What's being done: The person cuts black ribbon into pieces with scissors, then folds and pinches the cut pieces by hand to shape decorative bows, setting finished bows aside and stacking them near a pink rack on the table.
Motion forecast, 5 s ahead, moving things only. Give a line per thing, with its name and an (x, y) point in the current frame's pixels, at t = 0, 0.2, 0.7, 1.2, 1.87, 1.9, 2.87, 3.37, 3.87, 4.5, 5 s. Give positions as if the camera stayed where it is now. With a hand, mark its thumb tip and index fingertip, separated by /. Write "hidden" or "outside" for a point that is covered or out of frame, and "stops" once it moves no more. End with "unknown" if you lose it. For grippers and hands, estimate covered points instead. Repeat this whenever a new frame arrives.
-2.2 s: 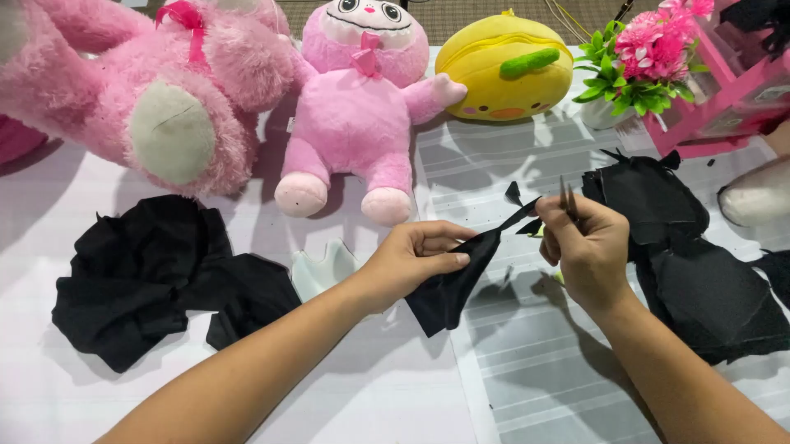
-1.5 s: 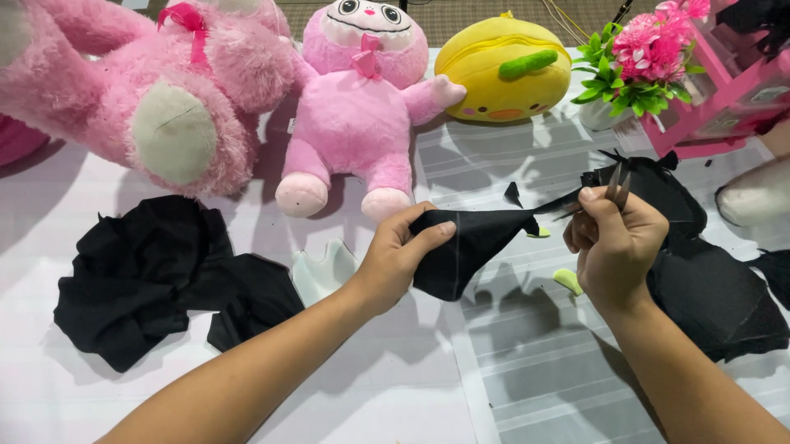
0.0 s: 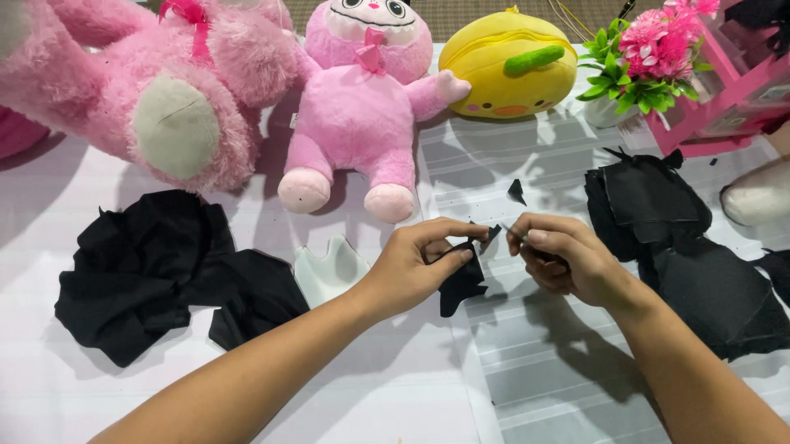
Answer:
small black thread scissors: (533, 249) (517, 260) (489, 259) (488, 259) (537, 230) (537, 229) (518, 237) (514, 244) (516, 248) (557, 301) (582, 315)
black fabric piece with chalk line: (460, 281) (459, 283) (461, 286) (460, 285) (474, 265) (475, 266) (464, 267) (457, 270) (461, 274) (509, 309) (552, 334)
narrow black fabric scrap: hidden hidden hidden hidden (463, 225) (466, 229) (460, 239) (458, 244) (458, 244) (458, 244) (465, 252)
left hand: (462, 254)/(482, 233) (466, 259)/(481, 228) (470, 263)/(486, 231) (472, 260)/(486, 225) (468, 248)/(470, 204) (469, 250)/(471, 208) (469, 257)/(475, 233) (436, 243)/(442, 225) outside (355, 345)/(354, 323) (462, 282)/(475, 240)
right hand: (531, 232)/(514, 255) (508, 248)/(504, 272) (491, 253)/(500, 284) (491, 254)/(495, 282) (515, 245)/(510, 252) (519, 243)/(514, 252) (500, 246)/(492, 249) (500, 247)/(501, 260) (502, 252)/(498, 260) (540, 314)/(568, 335) (570, 328)/(561, 328)

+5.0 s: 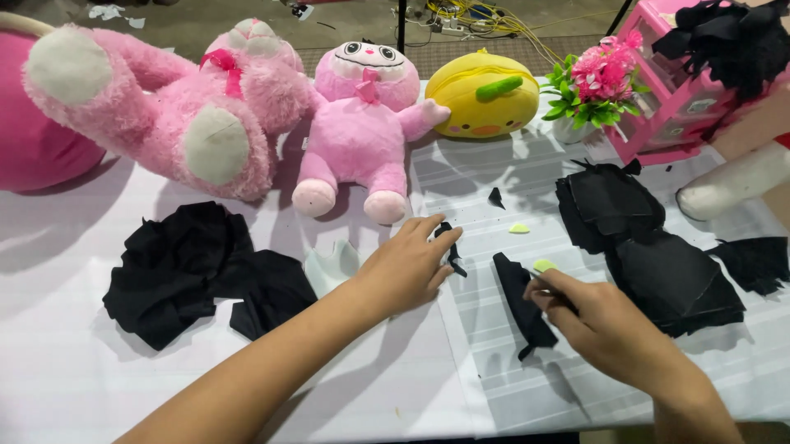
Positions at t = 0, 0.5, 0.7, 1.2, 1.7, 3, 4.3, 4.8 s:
small black thread scissors: (549, 289) (670, 345) (728, 372) hidden hidden (481, 245) (494, 229) (489, 240)
black fabric piece with chalk line: (523, 303) (523, 303) (523, 303) (523, 303) (530, 319) (427, 276) (460, 227) (443, 307)
narrow black fabric scrap: (449, 244) (482, 253) (542, 246) (687, 165) (662, 164) stops
left hand: (447, 269)/(457, 232) (467, 258)/(475, 263) (544, 239)/(555, 247) (679, 181)/(712, 147) (518, 312)/(524, 292) (435, 260)/(434, 252) (438, 235)/(446, 229) (421, 270)/(422, 260)
right hand: (540, 300)/(533, 302) (616, 350)/(578, 337) (768, 350)/(716, 346) (693, 354)/(664, 348) (606, 391)/(574, 374) (453, 259)/(444, 258) (457, 228)/(457, 223) (453, 243)/(450, 231)

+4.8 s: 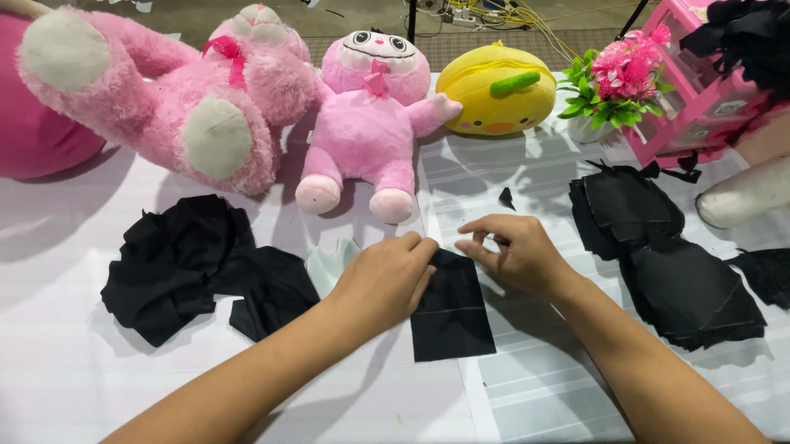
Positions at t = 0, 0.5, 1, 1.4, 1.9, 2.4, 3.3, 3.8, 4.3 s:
small black thread scissors: (500, 241) (499, 231) (494, 241) (491, 241) (485, 244) (479, 235) (536, 286) (583, 327) (494, 240)
black fabric piece with chalk line: (451, 308) (456, 276) (454, 273) (456, 278) (459, 282) (450, 270) (471, 268) (464, 260) (459, 264)
left hand: (428, 270)/(430, 259) (423, 241)/(434, 217) (443, 306)/(428, 306) (410, 283)/(408, 272) (454, 262)/(448, 256) (377, 127)/(369, 119) (450, 260)/(441, 262) (439, 247)/(458, 255) (443, 250)/(461, 240)
right hand: (462, 242)/(460, 230) (477, 229)/(477, 227) (466, 236)/(501, 251) (476, 237)/(480, 242) (472, 245)/(468, 239) (466, 240)/(464, 236) (585, 258)/(560, 243) (561, 293)/(507, 297) (473, 245)/(464, 232)

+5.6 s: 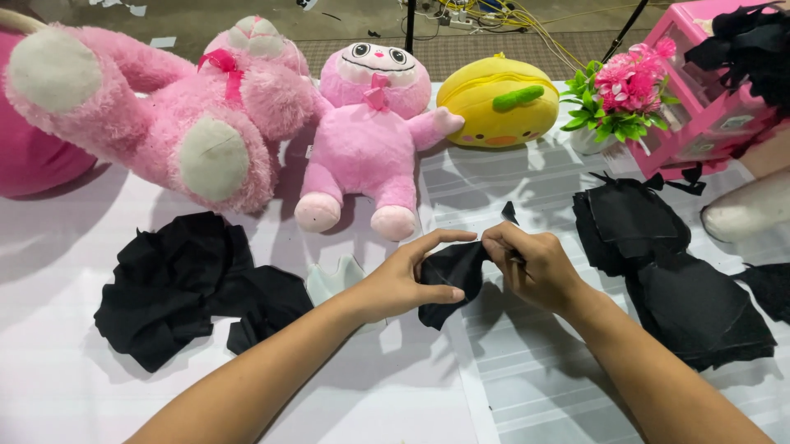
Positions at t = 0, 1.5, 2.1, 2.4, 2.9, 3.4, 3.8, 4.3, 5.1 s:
small black thread scissors: (512, 255) (508, 260) (509, 260) (509, 257) (499, 255) (502, 260) (500, 258) (501, 259) (498, 279)
left hand: (459, 289)/(473, 235) (457, 295)/(478, 290) (458, 291)/(476, 284) (457, 282)/(473, 272) (456, 287)/(473, 283) (455, 289)/(472, 284) (459, 289)/(475, 285) (460, 290)/(476, 286) (452, 274)/(468, 266)
right hand: (492, 241)/(480, 248) (486, 248)/(475, 252) (484, 245)/(472, 250) (486, 242)/(474, 244) (479, 245)/(470, 248) (479, 247)/(470, 249) (477, 248)/(468, 251) (478, 247)/(469, 249) (480, 282)/(461, 254)

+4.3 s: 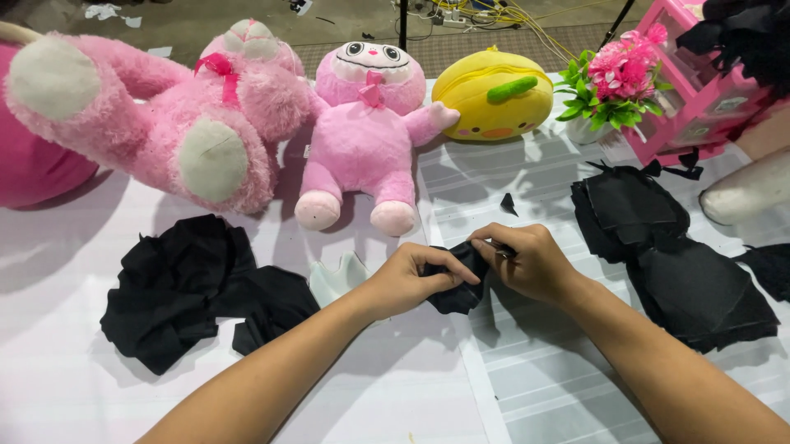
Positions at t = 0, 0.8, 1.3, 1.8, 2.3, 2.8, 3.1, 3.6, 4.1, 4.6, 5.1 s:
small black thread scissors: (501, 248) (499, 268) (500, 245) (501, 250) (502, 253) (509, 243) (512, 245) (516, 238) (514, 235) stops
black fabric piece with chalk line: (457, 277) (452, 268) (454, 259) (454, 266) (453, 265) (457, 258) (457, 263) (461, 241) (457, 246) (455, 248) (432, 242)
left hand: (460, 280)/(477, 275) (452, 264)/(468, 256) (450, 263)/(465, 249) (452, 258)/(466, 243) (445, 242)/(466, 232) (445, 250)/(467, 243) (448, 256)/(470, 246) (447, 250)/(461, 235) (454, 265)/(466, 250) (456, 270)/(473, 253) (443, 244)/(454, 229)
right hand: (478, 237)/(469, 240) (480, 273)/(461, 245) (481, 232)/(462, 227) (486, 249)/(472, 228) (493, 251)/(466, 236) (505, 238)/(480, 224) (495, 239)/(468, 230) (493, 231)/(479, 220) (492, 225)/(477, 209) (491, 230)/(469, 207) (491, 242)/(485, 223)

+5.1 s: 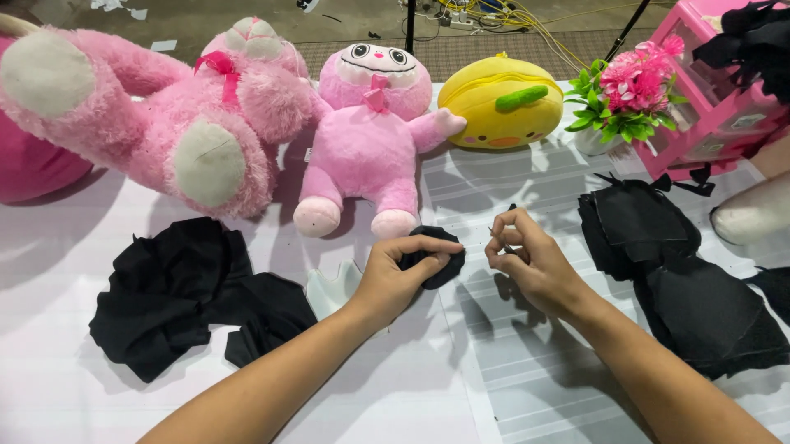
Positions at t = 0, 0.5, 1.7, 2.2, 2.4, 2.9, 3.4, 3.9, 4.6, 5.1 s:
small black thread scissors: (515, 253) (503, 275) (489, 275) stops
left hand: (447, 257)/(458, 243) (453, 265)/(461, 237) (461, 276)/(467, 242) (460, 277)/(465, 243) (458, 273)/(466, 244) (458, 271)/(467, 244) (459, 273)/(466, 241) (459, 278)/(466, 242) stops
right hand: (496, 256)/(490, 236) (499, 261)/(475, 277) (480, 267)/(469, 284) (478, 268)/(467, 283) (478, 268)/(466, 283) (479, 271)/(467, 283) (480, 271)/(466, 283) (483, 271)/(466, 281) (477, 269)/(477, 290) (475, 273)/(477, 292)

